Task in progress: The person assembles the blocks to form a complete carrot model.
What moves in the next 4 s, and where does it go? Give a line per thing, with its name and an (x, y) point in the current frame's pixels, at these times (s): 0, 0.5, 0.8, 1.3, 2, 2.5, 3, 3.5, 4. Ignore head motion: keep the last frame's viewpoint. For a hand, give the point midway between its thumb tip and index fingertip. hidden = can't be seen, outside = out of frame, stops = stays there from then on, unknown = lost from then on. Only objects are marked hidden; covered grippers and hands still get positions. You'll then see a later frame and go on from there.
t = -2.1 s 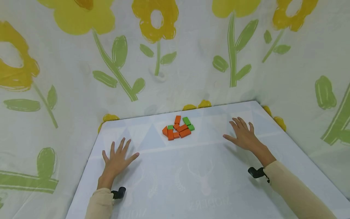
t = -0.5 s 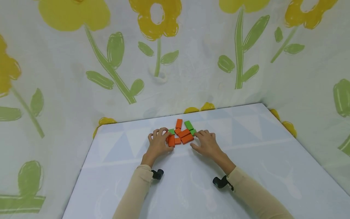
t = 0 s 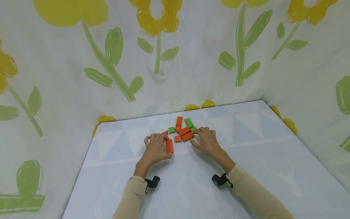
orange rectangular block: (170, 146) (167, 161) stops
orange rectangular block: (188, 137) (188, 137) (188, 137) (188, 136) (186, 140) (176, 157) (173, 161) stops
left hand: (169, 148) (167, 162) stops
right hand: (191, 138) (190, 139) (190, 138) (188, 138) (186, 141) (176, 158) (173, 162) (180, 146) (186, 132)

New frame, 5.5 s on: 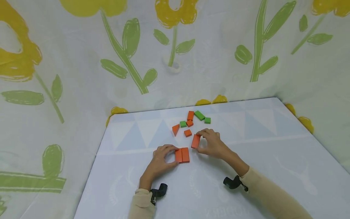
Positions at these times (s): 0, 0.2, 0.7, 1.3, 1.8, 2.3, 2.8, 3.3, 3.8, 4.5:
orange rectangular block: (196, 142) (195, 146) (193, 153) stops
small orange square block: (190, 123) (190, 123) (190, 123) (190, 123) (190, 123) (190, 123) (189, 123) (192, 126) (192, 133) (184, 157)
right hand: (195, 142) (194, 147) (192, 155) (191, 156) (193, 143) (195, 129) (188, 125) (192, 127) (192, 135) (184, 160)

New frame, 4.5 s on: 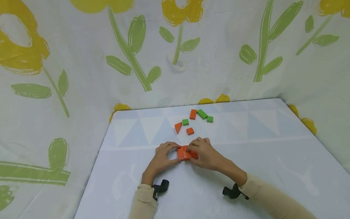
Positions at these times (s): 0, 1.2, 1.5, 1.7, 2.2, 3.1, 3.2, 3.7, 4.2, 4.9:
small orange square block: (187, 155) (187, 163) stops
small orange square block: (190, 131) (190, 131) (190, 131) (190, 131) (190, 131) (194, 141) (194, 145) (195, 160) (194, 162) (193, 162)
right hand: (187, 157) (187, 160) (190, 139) (190, 132) (191, 132) (195, 144) (195, 147) (196, 161) stops

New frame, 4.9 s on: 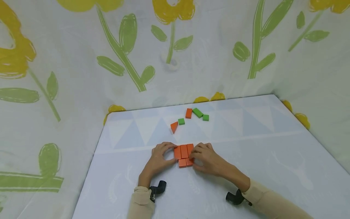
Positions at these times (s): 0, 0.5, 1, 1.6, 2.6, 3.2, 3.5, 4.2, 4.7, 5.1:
orange rectangular block: (189, 113) (189, 113) (189, 113) (189, 113) (184, 115) (190, 115) (193, 119) (192, 139) (189, 153) (189, 164)
right hand: (191, 163) (193, 140) (194, 123) (191, 113) (186, 115) (193, 116) (196, 121) (196, 142) (193, 156) (192, 167)

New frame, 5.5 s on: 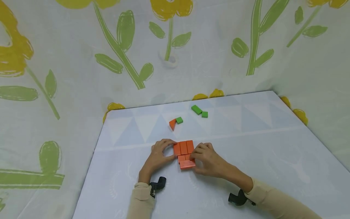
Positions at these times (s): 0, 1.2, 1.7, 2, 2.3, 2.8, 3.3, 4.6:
orange triangular block: (172, 124) (172, 124) (172, 124) (172, 124) (171, 123) (171, 122) (175, 125) (187, 172)
right hand: (191, 166) (190, 163) (183, 134) (173, 125) (172, 124) (170, 123) (174, 128) (188, 175)

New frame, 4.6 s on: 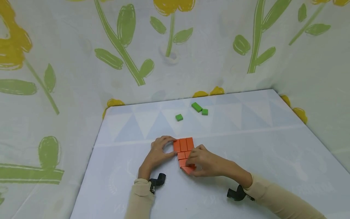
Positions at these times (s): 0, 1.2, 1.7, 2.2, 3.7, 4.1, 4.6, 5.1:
green rectangular block: (197, 107) (197, 107) (197, 107) (197, 107) (183, 132) (181, 134) stops
right hand: (188, 172) (185, 170) (194, 138) (200, 110) (185, 132) (183, 135) (185, 136) (183, 123)

